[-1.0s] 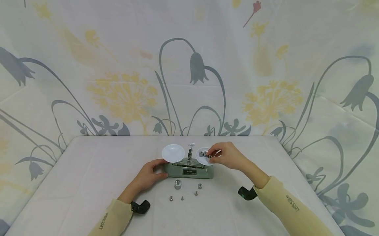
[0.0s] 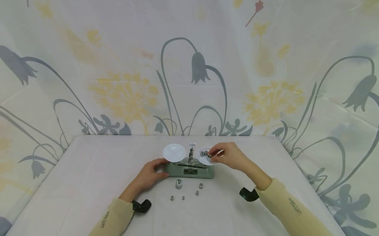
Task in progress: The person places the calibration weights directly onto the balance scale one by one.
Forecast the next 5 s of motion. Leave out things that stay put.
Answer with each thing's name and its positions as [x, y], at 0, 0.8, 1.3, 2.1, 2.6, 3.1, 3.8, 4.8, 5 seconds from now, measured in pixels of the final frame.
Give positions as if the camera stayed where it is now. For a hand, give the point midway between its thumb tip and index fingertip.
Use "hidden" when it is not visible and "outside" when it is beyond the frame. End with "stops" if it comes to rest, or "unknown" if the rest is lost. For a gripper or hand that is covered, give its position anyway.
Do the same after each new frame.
right hand: [211, 157] [218, 157] [222, 162] [221, 174] [216, 180] [209, 185] [203, 186] stops

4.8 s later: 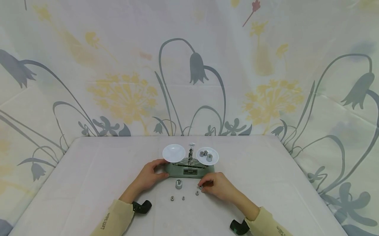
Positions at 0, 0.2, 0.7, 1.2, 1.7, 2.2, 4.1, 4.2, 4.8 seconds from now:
medium steel calibration weight: [200, 186] [200, 186] [200, 186] [204, 184] [208, 181] [214, 176] [216, 156] [216, 156] [212, 156]
right hand: [201, 188] [201, 188] [203, 187] [206, 183] [209, 180] [215, 175] [218, 156] [218, 156] [215, 155]

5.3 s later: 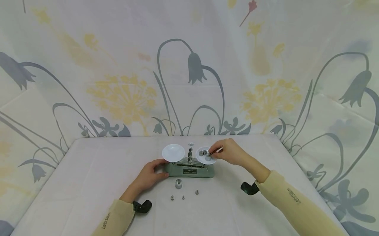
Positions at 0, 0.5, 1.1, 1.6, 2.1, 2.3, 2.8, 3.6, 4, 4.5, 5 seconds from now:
right hand: [212, 154] [213, 153] [218, 152] [221, 156] [220, 163] [218, 166] [213, 169] stops

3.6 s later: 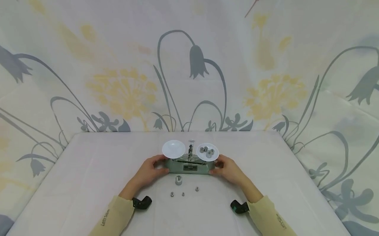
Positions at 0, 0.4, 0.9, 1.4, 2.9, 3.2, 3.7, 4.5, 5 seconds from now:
small steel calibration weight: [172, 194] [172, 194] [172, 194] [172, 194] [172, 193] [173, 192] [173, 192] [170, 189] [169, 181]
left hand: [171, 164] [168, 161] [170, 168] [174, 182] [176, 192] [176, 192] [175, 192] [174, 189] [172, 182]

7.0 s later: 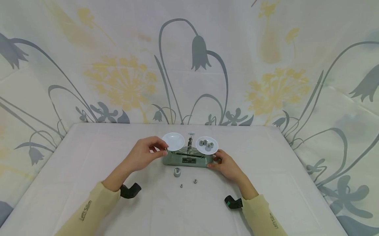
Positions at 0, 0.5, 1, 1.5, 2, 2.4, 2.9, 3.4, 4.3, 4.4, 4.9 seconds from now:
small steel calibration weight: [166, 149] [166, 145] [168, 142] [170, 140] [171, 139] [173, 139] [175, 141] stops
left hand: [169, 150] [170, 146] [171, 143] [173, 141] [174, 141] [175, 141] [177, 141] [178, 141] [173, 142] [172, 142] [166, 149]

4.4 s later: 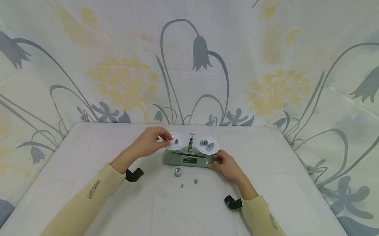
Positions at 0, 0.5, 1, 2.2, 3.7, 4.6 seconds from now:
left hand: [173, 142] [167, 149] [170, 163] [177, 177] [182, 174] [181, 174]

